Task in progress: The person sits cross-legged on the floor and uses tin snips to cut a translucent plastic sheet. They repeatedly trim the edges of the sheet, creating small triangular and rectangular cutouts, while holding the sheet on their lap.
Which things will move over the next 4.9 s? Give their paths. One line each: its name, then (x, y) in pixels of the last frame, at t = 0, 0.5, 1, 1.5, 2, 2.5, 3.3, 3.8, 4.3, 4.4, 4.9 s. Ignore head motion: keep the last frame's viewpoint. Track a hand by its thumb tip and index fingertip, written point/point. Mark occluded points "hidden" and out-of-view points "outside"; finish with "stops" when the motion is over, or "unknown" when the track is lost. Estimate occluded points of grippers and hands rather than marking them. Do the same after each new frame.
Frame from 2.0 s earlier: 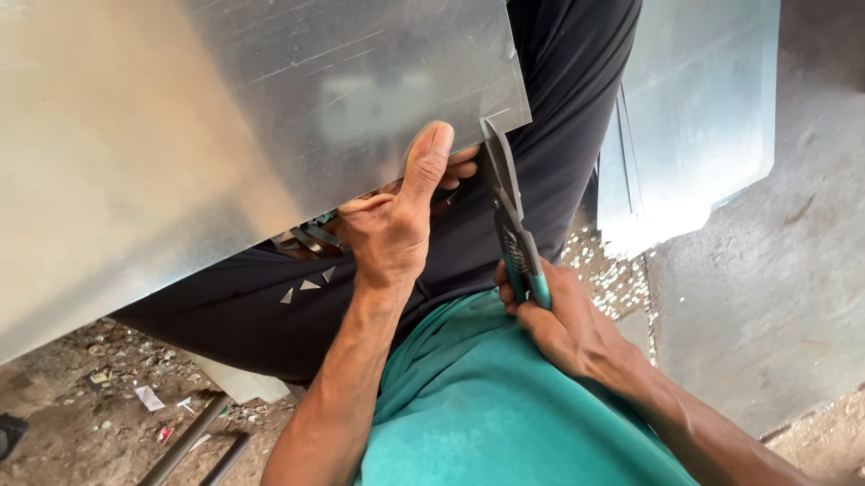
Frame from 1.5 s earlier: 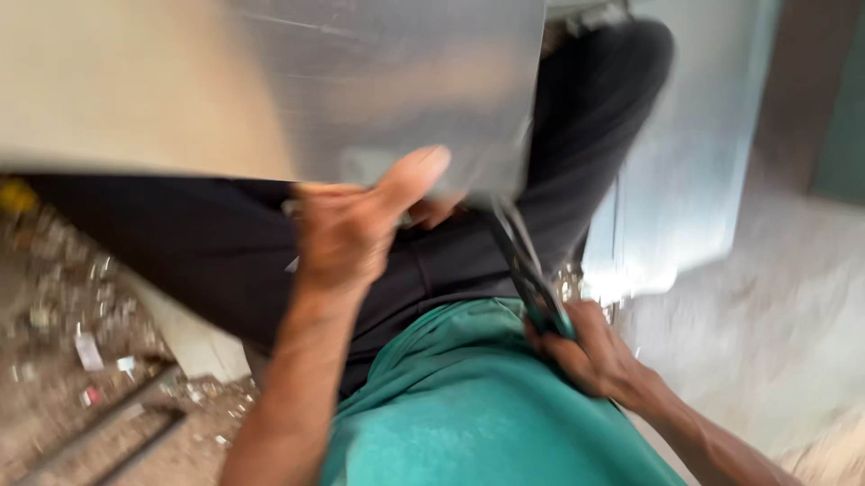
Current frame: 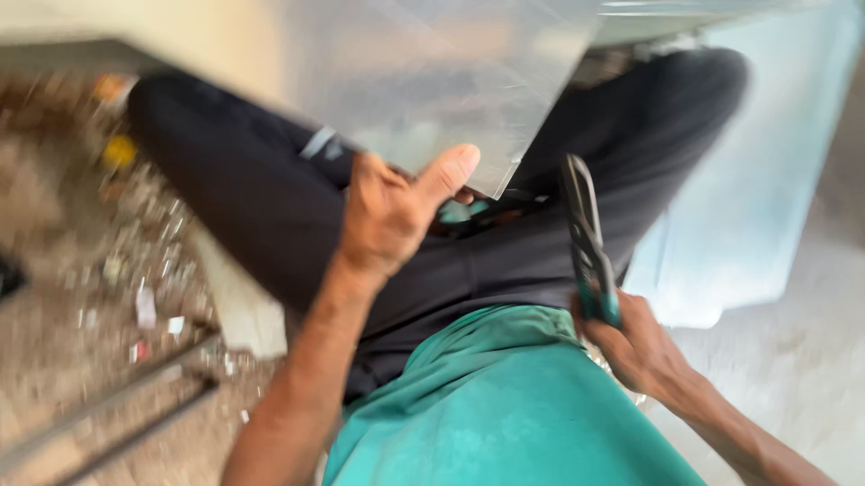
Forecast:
tin snips with teal handles: (589, 250) (573, 238) (574, 246) (574, 242) (569, 213) (552, 208) (539, 186) (569, 203) (512, 204) (497, 191) (546, 212)
shiny rectangular metal sheet: (365, 61) (430, 14) outside outside outside hidden hidden hidden hidden hidden hidden
left hand: (462, 158)/(454, 154) (594, 152)/(585, 141) (556, 159)/(550, 149) (630, 156)/(588, 146) (578, 212)/(562, 197) unknown
right hand: (588, 329)/(577, 311) (552, 321)/(538, 265) (596, 302)/(594, 278) (574, 306)/(558, 282) (558, 273)/(541, 266) (548, 267)/(530, 257) (544, 252)/(534, 241) (567, 269)/(551, 239) (516, 268)/(497, 257) (512, 271)/(492, 259) (536, 290)/(522, 284)

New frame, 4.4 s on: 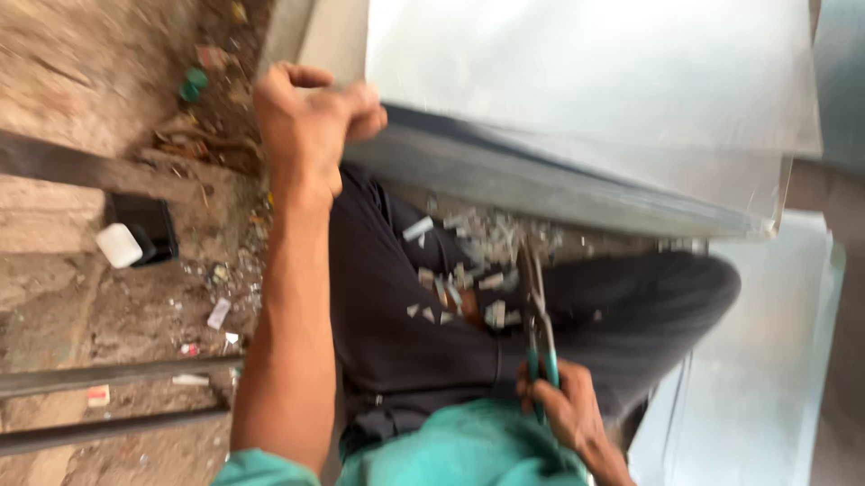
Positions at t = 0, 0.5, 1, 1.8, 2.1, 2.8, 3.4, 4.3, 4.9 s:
tin snips with teal handles: (538, 324) (576, 345) (535, 343) (575, 372) (593, 380) (584, 383) (584, 368) (534, 342) (552, 345)
shiny rectangular metal sheet: (588, 68) (589, 93) (568, 198) (456, 214) (483, 229) (468, 247) (471, 210) (515, 215) (521, 233)
left hand: (364, 96)/(331, 87) (432, 189)/(429, 178) (472, 269)/(476, 260) (470, 260)/(474, 306) (575, 295)/(580, 292) (572, 314)/(574, 305) (539, 299)/(536, 291) (452, 295)/(426, 251) (464, 302)/(446, 261)
right hand: (539, 394)/(523, 381) (559, 409)/(547, 401) (548, 427)/(527, 399) (610, 451)/(577, 416) (588, 462)/(559, 407) (566, 430)/(555, 423) (602, 425)/(593, 399) (577, 416)/(532, 377) (601, 417)/(570, 393)

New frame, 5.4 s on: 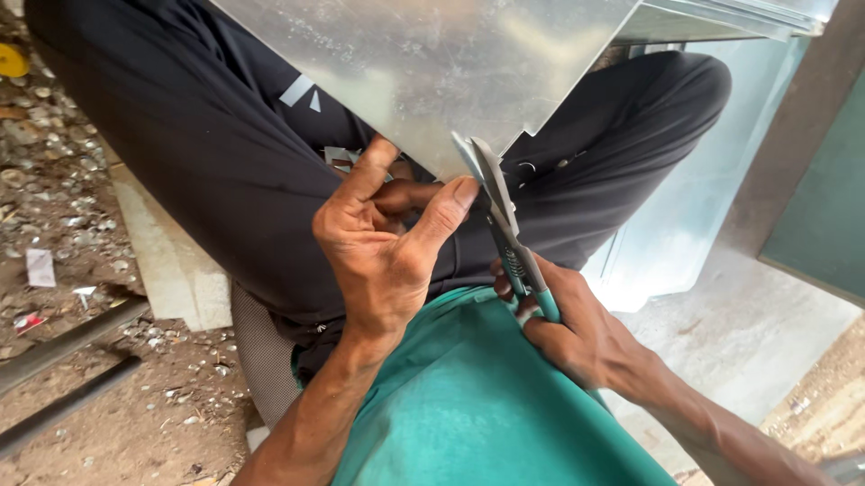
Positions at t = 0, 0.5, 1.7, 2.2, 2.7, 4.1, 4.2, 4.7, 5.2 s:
tin snips with teal handles: (508, 232) (527, 254) (546, 249) (540, 238) (534, 248) (497, 254) (502, 259) (503, 250) (457, 201)
shiny rectangular metal sheet: (432, 61) (415, 53) outside outside (439, 3) outside outside outside outside
left hand: (465, 186)/(430, 138) (467, 193)/(446, 155) (536, 176)/(544, 165) (553, 178)/(561, 165) (577, 160)/(573, 145) outside/(413, 45) (567, 44)/(556, 104) (331, 180)/(332, 155) (282, 215)/(243, 216)
right hand: (542, 331)/(503, 281) (550, 325)/(539, 312) (536, 341)/(509, 283) (525, 316)/(514, 307) (532, 331)/(514, 303) (522, 314)/(513, 301) (518, 308)/(515, 297) (534, 301)/(522, 294) (530, 249)/(481, 220)

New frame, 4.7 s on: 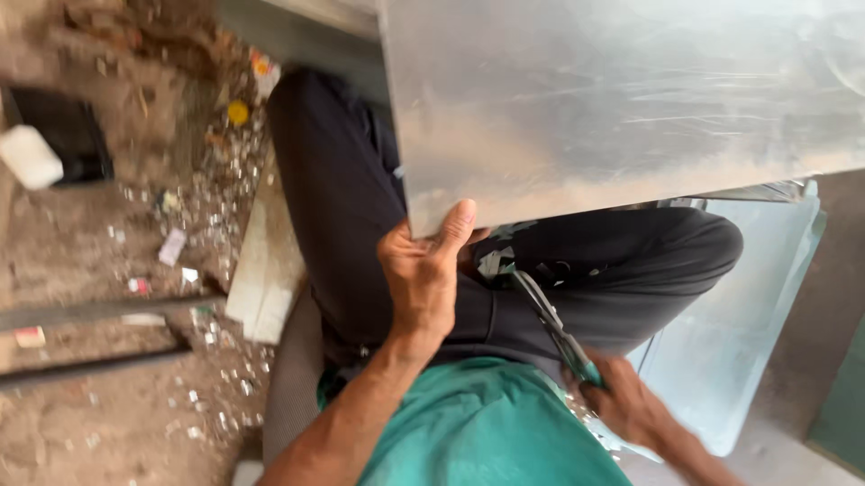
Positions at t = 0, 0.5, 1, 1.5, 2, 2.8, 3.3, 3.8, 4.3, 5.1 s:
tin snips with teal handles: (556, 328) (529, 264) (567, 279) (580, 347) (574, 287) (598, 309) (612, 310) (584, 360) (556, 301) (560, 327)
shiny rectangular metal sheet: (622, 94) (552, 87) (604, 60) (623, 113) (624, 140) (554, 124) (546, 129) (530, 130) (555, 140) (536, 135)
left hand: (461, 208)/(461, 197) (421, 225)/(396, 221) (418, 185)/(416, 181) (578, 171)/(589, 180) (526, 205)/(533, 201) (519, 150)/(509, 192) (638, 229)/(638, 224) (549, 205)/(548, 207) (515, 238)/(491, 177) (544, 242)/(505, 237)
right hand: (580, 380)/(568, 375) (586, 309)/(545, 285) (630, 315)/(616, 307) (602, 401)/(586, 395) (610, 375)/(579, 343) (635, 375)/(604, 344) (599, 378)/(581, 352) (597, 418)/(574, 398) (596, 384)/(552, 309) (590, 385)/(583, 377)

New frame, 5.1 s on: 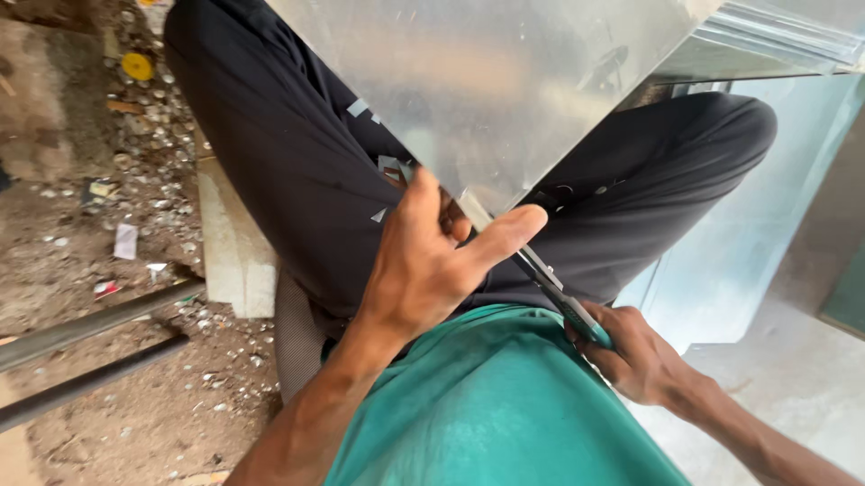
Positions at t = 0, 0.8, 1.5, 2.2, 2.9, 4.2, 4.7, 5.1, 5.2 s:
tin snips with teal handles: (550, 283) (567, 269) (614, 247) (588, 243) (562, 259) (525, 220) (524, 211) (523, 204) (523, 202)
shiny rectangular metal sheet: (487, 74) outside outside outside outside hidden hidden hidden hidden
left hand: (514, 223)/(466, 217) (450, 163)/(456, 165) (614, 143)/(606, 131) (669, 157)/(649, 146) (711, 138)/(675, 145) unknown
right hand: (587, 344)/(579, 335) (570, 333)/(554, 327) (583, 328)/(568, 282) (556, 311)/(544, 286) (556, 296)/(554, 284) (523, 261)/(516, 258) unknown

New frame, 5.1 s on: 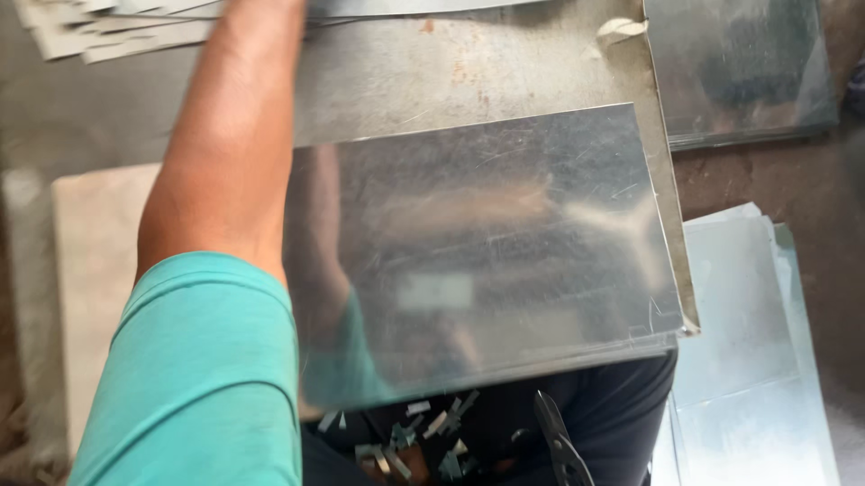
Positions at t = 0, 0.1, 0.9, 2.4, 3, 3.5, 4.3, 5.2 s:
tin snips with teal handles: (564, 453) (563, 451) (524, 480) outside outside outside outside outside
shiny rectangular metal sheet: (378, 270) (378, 270) (229, 391) (346, 404) (370, 391) (368, 391) (327, 317) (420, 353)
left hand: (400, 90)/(366, 44) (402, 102)/(369, 54) (201, 452)/(216, 452) (440, 442)/(443, 430) (470, 435)/(472, 424) (469, 444)/(470, 430) outside/(468, 452) (519, 417)/(518, 406)

